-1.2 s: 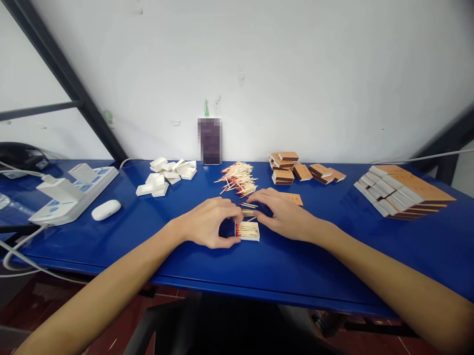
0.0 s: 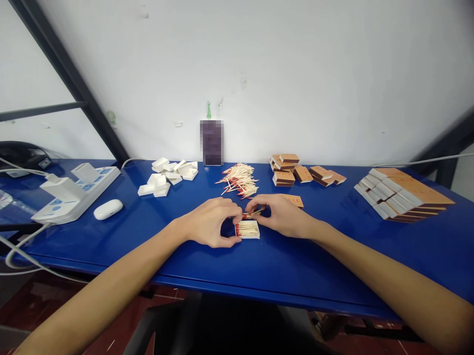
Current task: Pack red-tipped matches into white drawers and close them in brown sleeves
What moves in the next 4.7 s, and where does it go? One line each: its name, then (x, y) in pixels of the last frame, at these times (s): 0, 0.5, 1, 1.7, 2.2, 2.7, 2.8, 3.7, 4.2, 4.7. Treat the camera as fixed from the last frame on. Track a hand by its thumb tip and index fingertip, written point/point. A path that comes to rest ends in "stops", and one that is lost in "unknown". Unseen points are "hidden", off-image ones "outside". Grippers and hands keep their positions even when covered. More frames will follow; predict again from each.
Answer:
small bunch of red-tipped matches: (252, 214) (252, 212) (249, 212) (249, 212) (249, 211) (249, 212) (249, 212) (243, 226) stops
left hand: (240, 240)/(235, 227) (240, 239)/(236, 226) (237, 212)/(241, 209) (240, 214)/(244, 214) (242, 215)/(242, 215) (242, 211)/(243, 212) (243, 213)/(242, 212) (246, 241)/(236, 223) stops
right hand: (252, 216)/(246, 215) (253, 214)/(246, 215) (251, 213)/(245, 214) (253, 211)/(245, 214) (252, 210)/(244, 213) (254, 211)/(246, 214) (254, 211)/(246, 213) (249, 227)/(243, 232) (253, 222)/(248, 225) (250, 224)/(250, 229)

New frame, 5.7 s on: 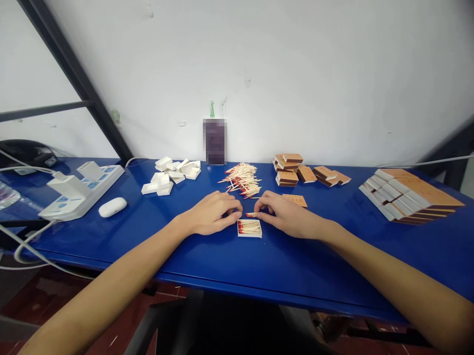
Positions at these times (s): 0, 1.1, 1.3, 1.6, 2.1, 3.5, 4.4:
brown matchbox sleeve: (295, 200) (295, 200) (295, 200) (295, 200) (295, 200) (274, 221) (274, 223)
small bunch of red-tipped matches: (253, 214) (249, 226) (252, 227) (254, 229) hidden hidden hidden
left hand: (241, 215)/(240, 218) (245, 242)/(239, 224) (247, 242)/(242, 221) (250, 244)/(264, 227) (250, 238)/(262, 227) (248, 230)/(242, 221) (248, 228)/(249, 219)
right hand: (257, 213)/(257, 217) (253, 231)/(256, 231) (261, 217)/(256, 218) (263, 214)/(266, 219) (266, 208)/(267, 214) (277, 230)/(272, 219) (272, 237)/(274, 223)

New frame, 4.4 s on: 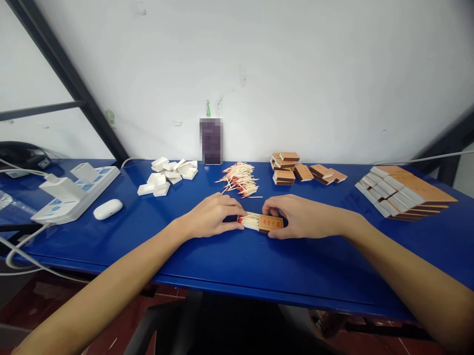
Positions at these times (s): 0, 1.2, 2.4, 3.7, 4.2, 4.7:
white matchbox drawer: (250, 221) (248, 220) (242, 217) (360, 152) (331, 200) (333, 234)
brown matchbox sleeve: (271, 223) (263, 221) (255, 218) (372, 153) (344, 200) (348, 233)
left hand: (245, 228)/(247, 218) (247, 233)/(254, 214) (247, 230)/(245, 216) (240, 213)/(241, 212) (239, 211)/(237, 215) (238, 211)/(236, 216)
right hand: (270, 236)/(271, 223) (261, 231)/(259, 219) (254, 226)/(253, 218) (368, 162)/(364, 149) (346, 206)/(339, 199) (354, 239)/(333, 229)

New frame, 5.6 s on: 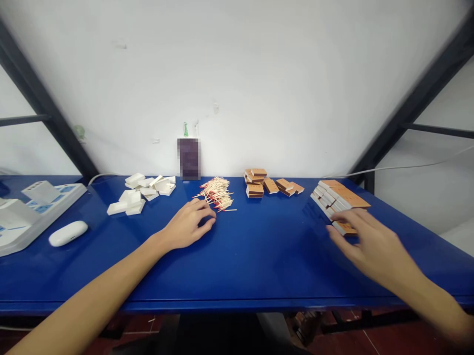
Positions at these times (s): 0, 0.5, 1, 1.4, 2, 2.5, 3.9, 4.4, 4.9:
brown matchbox sleeve: (285, 186) (282, 183) (260, 215) hidden hidden hidden hidden (266, 212) (266, 212)
white matchbox drawer: (132, 197) (132, 197) (130, 201) (132, 195) (232, 257) stops
small bunch of red-tipped matches: hidden hidden hidden hidden hidden (224, 213) (226, 223) stops
left hand: (214, 221)/(215, 221) (174, 195)/(177, 194) (143, 202)/(141, 199) (147, 195)/(147, 196) (220, 239)/(225, 244) (208, 214)/(211, 216) (214, 225)/(220, 226) (213, 226)/(219, 225) (216, 226)/(225, 220)
right hand: (329, 227)/(327, 219) (282, 184)/(282, 185) (261, 219)/(249, 210) (251, 215)/(250, 217) (232, 214)/(233, 215) (231, 213)/(227, 212) (235, 214)/(229, 213) (235, 216)/(228, 217) (227, 214)/(228, 216)

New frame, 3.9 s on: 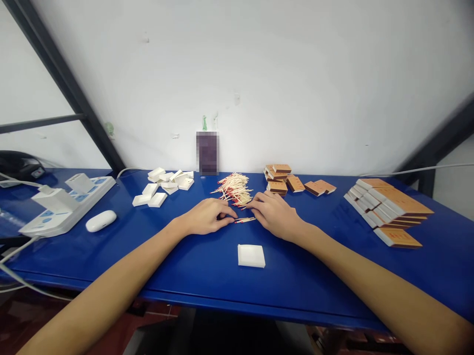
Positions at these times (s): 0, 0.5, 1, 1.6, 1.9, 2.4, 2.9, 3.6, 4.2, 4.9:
small bunch of red-tipped matches: (245, 220) (245, 220) (245, 220) (245, 220) (245, 220) (245, 220) (247, 218) (247, 221) (246, 225) (247, 230)
left hand: (233, 220)/(238, 221) (231, 221)/(237, 220) (235, 221)/(243, 216) (232, 223)/(240, 218) (234, 222)/(236, 220) (235, 220)/(238, 222) (238, 220)/(240, 221) (233, 219)/(237, 221) (235, 217)/(239, 218) (237, 229)/(239, 229)
right hand: (254, 210)/(247, 209) (254, 212)/(246, 213) (245, 209)/(246, 212) (250, 205)/(245, 209) (255, 209)/(251, 211) (257, 212)/(249, 213) (256, 213)/(247, 214) (250, 215)/(252, 222) (251, 226)/(249, 225) (248, 231)/(250, 232)

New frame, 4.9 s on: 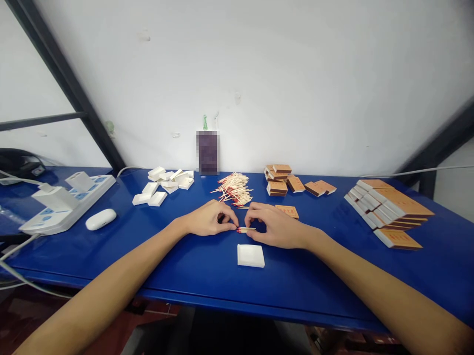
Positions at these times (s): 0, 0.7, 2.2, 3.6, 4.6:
small bunch of red-tipped matches: hidden (243, 207) (244, 209) (243, 211) (243, 218)
left hand: (237, 229)/(239, 229) (231, 209)/(235, 206) (231, 211)/(237, 209) (231, 211)/(236, 211) (234, 218)/(235, 218)
right hand: (247, 231)/(250, 232) (249, 206)/(248, 206) (249, 209)/(246, 206) (249, 210)/(247, 210) (249, 218)/(243, 221)

